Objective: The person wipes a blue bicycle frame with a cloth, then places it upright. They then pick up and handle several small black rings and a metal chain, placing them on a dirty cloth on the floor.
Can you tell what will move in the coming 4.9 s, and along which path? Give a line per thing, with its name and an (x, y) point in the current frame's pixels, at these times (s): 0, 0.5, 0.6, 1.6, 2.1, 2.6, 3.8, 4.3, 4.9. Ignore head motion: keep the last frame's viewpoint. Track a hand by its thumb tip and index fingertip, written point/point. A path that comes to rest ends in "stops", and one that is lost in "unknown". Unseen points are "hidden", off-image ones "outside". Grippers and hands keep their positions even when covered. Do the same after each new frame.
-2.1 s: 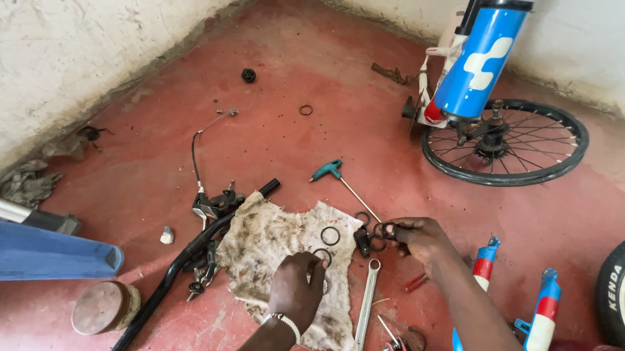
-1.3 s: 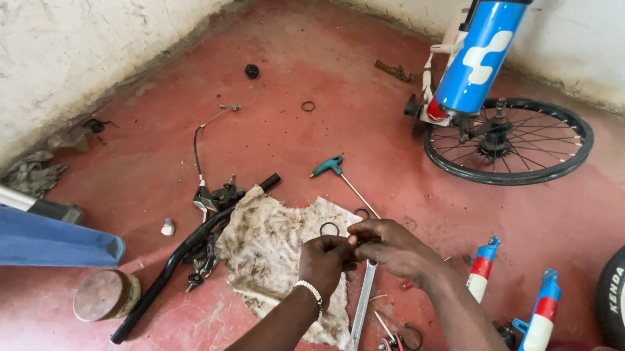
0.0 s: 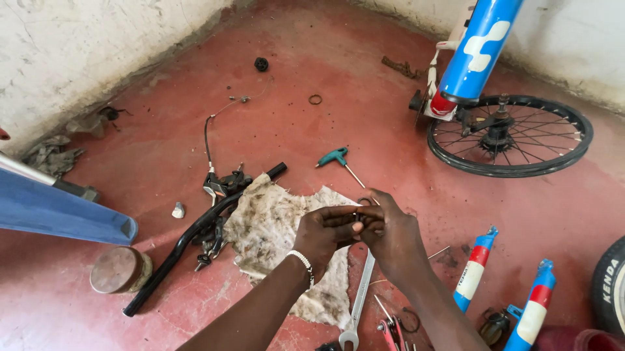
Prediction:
thick black ring: (358, 218) (341, 217) (340, 217) (349, 228) (337, 248) (343, 237) (341, 227) (348, 218) (347, 216)
thick black ring: hidden hidden hidden (364, 218) (352, 232) (358, 224) (352, 223) (360, 215) (361, 214)
left hand: (365, 223)/(356, 211) (345, 220)/(341, 217) (345, 221)/(341, 217) (352, 222)/(364, 211) (340, 230)/(354, 221) (345, 238)/(348, 212) (332, 205)/(351, 208) (350, 214)/(358, 211) (351, 218)/(361, 206)
right hand: (357, 230)/(361, 195) (381, 211)/(377, 198) (373, 214)/(368, 194) (364, 210)/(359, 214) (352, 256)/(346, 219) (349, 255)/(344, 200) (341, 247)/(335, 204) (354, 233)/(340, 192) (352, 231)/(348, 181)

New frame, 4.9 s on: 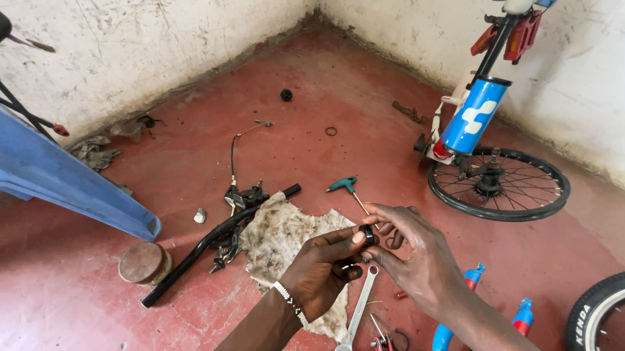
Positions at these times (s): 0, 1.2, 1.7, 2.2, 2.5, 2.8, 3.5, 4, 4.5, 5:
thick black ring: (365, 235) (348, 239) (298, 236) stops
thick black ring: (372, 236) (359, 241) (346, 240) (335, 239) (330, 238) (318, 231) hidden hidden (332, 248) (324, 251)
left hand: (365, 238)/(372, 230) (348, 242)/(346, 234) (298, 244)/(298, 231) (302, 244)/(296, 229) (299, 209)/(320, 215) (309, 212)/(330, 212) (335, 236)/(350, 229) (342, 237)/(348, 234) (331, 235)/(336, 240) (288, 254)/(292, 259)
right hand: (364, 249)/(365, 208) (355, 248)/(354, 245) (339, 267)/(339, 270) (341, 261)/(339, 262) (327, 244)/(329, 236) (323, 244)/(324, 222) (337, 245)/(336, 238) (345, 243)/(342, 235) (328, 260)/(332, 237) (319, 261)/(330, 249)

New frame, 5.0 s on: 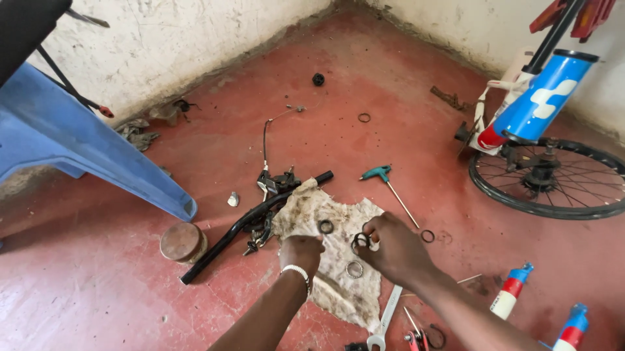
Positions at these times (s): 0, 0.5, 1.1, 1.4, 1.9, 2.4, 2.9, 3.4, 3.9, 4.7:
thick black ring: (361, 241) (332, 243) (334, 245) stops
black ring clamp with arm: (398, 236) (398, 236) (400, 237) (401, 237) (401, 214) (351, 204) (347, 208) (352, 213) stops
thin dark metal ring: (427, 236) (427, 236) (427, 236) (427, 236) (427, 236) (427, 236) (427, 236) (438, 228) hidden hidden
left hand: (321, 242)/(326, 247) (324, 260)/(328, 268) (333, 241)/(340, 245) (345, 242)/(352, 243) (328, 244)/(336, 241) (319, 234)/(327, 235) (324, 230)/(332, 231) (372, 246)/(384, 244) (409, 256)/(418, 260) (398, 263)/(408, 267)
right hand: (356, 251)/(368, 239) (332, 249)/(340, 239) (399, 223)/(396, 228) (396, 246)/(404, 243) (399, 211)/(402, 212) (352, 205)/(363, 208) (350, 202)/(352, 207) (432, 242)/(425, 226) (429, 241)/(429, 245) (426, 251)/(424, 253)

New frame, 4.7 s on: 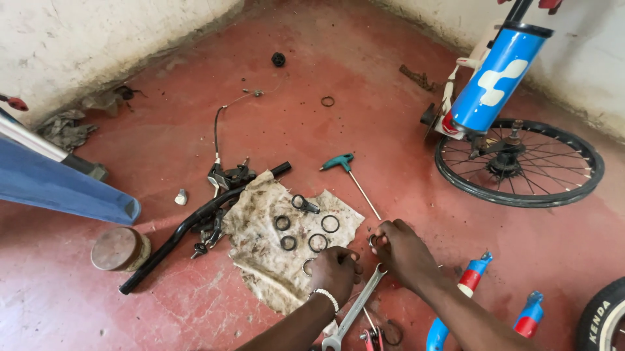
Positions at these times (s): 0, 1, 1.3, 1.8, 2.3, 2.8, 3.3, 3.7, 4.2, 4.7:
black tapered ring: (374, 241) (349, 245) (330, 246) (319, 243) (318, 254) (316, 267) (325, 263) (327, 268) (326, 266) (313, 251)
thin dark metal ring: hidden (366, 256) (371, 252) (379, 244) (380, 261) hidden hidden hidden hidden hidden
left hand: (350, 256)/(360, 260) (344, 247)/(342, 239) (332, 243)/(331, 241) (318, 236)/(326, 253) (322, 265)/(332, 274) (314, 258)/(329, 255) (323, 255)/(329, 248) (329, 264)/(331, 252) (322, 267)/(320, 259) (307, 252)/(305, 245)
right hand: (379, 243)/(378, 245) (357, 241)/(355, 241) (361, 253)/(359, 255) (370, 247)/(376, 241) (372, 250)/(375, 253) (323, 281)/(320, 277) (326, 266)/(332, 248) (330, 268)/(334, 261) (330, 263)/(333, 259) (322, 249)/(322, 245)

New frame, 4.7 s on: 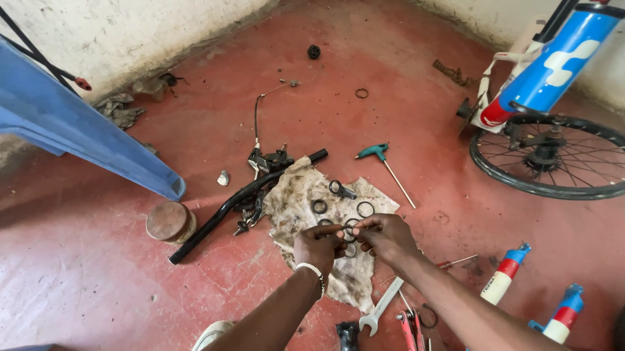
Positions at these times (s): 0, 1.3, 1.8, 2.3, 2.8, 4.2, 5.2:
round brown jar: (176, 224) (164, 223) (341, 235) hidden hidden hidden hidden
round brown jar lid: (167, 220) hidden (353, 230) hidden hidden hidden hidden
black tapered ring: (349, 233) (338, 205) hidden hidden hidden hidden hidden
left hand: (342, 234)/(340, 228) (202, 213)/(160, 204) (375, 287)/(368, 182) unknown
right hand: (358, 231)/(356, 228) (367, 222)/(365, 219) (362, 338)/(368, 204) unknown

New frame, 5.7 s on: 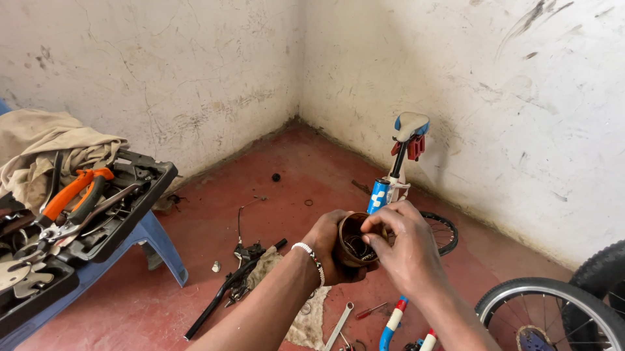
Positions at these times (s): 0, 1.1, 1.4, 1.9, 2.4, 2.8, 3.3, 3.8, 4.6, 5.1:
round brown jar: (357, 241) (358, 239) (360, 238) (361, 237) (358, 237) (358, 233) stops
caged ball bearing ring: (365, 244) (369, 223) (371, 228) (368, 227) (366, 226) (364, 225) (369, 221) (389, 206) hidden hidden
left hand: (358, 217)/(369, 234) (353, 214)/(368, 229) (356, 213)/(366, 226) (357, 209)/(364, 230) (356, 208)/(360, 227) (351, 207)/(364, 223) (354, 205)/(356, 223) (353, 199)/(355, 216) (351, 194)/(367, 210) (355, 198)/(366, 213)
right hand: (365, 239)/(364, 230) (377, 216)/(374, 215) (375, 220)/(376, 218) (365, 240)/(366, 229) (367, 239)/(366, 230) (368, 224)/(371, 217) (373, 219)/(376, 213) (395, 202)/(393, 200) (352, 240)/(352, 239) (362, 253)/(351, 261)

